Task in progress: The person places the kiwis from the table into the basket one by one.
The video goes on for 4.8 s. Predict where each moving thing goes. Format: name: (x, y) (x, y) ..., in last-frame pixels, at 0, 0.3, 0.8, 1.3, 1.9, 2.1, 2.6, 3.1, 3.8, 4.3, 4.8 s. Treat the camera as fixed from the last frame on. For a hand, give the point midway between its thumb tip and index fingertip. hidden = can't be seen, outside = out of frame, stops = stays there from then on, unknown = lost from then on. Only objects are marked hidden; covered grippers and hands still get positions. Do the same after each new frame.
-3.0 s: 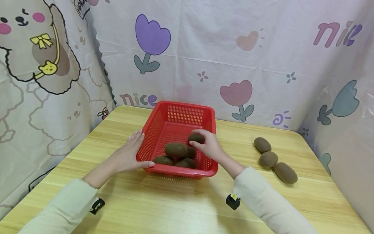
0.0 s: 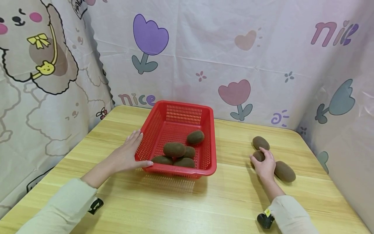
brown kiwi: (259, 157) (254, 157) (247, 157) (247, 156) (242, 149) (239, 146) (225, 136) (200, 134) (183, 135) (177, 135) (168, 122)
right hand: (253, 153) (250, 153) (244, 155) (244, 156) (240, 148) (237, 144) (221, 136) (195, 134) (177, 136) (173, 136) (180, 133)

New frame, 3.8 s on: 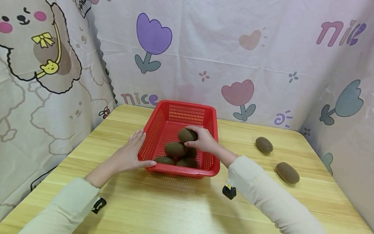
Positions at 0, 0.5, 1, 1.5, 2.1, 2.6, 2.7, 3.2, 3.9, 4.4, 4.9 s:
brown kiwi: (188, 136) (182, 135) (173, 122) stops
right hand: (180, 136) (176, 136) (182, 133) (201, 130) (224, 135) (240, 142) (244, 143) (263, 148) (289, 167) (288, 172) (287, 172)

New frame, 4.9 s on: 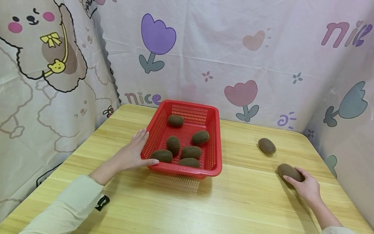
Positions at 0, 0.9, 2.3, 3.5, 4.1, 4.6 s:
brown kiwi: (289, 174) (280, 166) (253, 148) (203, 137) (185, 140) (183, 136)
right hand: (290, 173) (279, 167) (251, 148) (199, 137) (181, 140) (181, 136)

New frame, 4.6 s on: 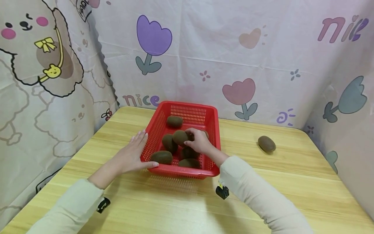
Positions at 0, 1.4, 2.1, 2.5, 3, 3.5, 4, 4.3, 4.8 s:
brown kiwi: (182, 137) (186, 126) stops
brown kiwi: (267, 144) (267, 144) (267, 144) (265, 142) (266, 143) (265, 144) (262, 144) (261, 144) (254, 144)
right hand: (180, 137) (229, 130) (253, 135) (262, 137) (267, 142) (266, 144) (263, 144) (262, 143) (256, 142)

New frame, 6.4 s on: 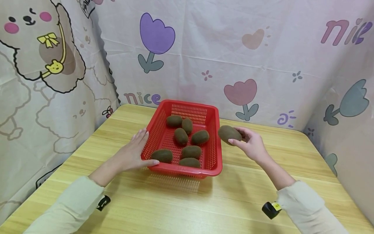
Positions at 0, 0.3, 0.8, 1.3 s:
brown kiwi: (230, 135) (218, 136) (190, 136) (176, 140)
right hand: (229, 135) (216, 136) (188, 136) (172, 140)

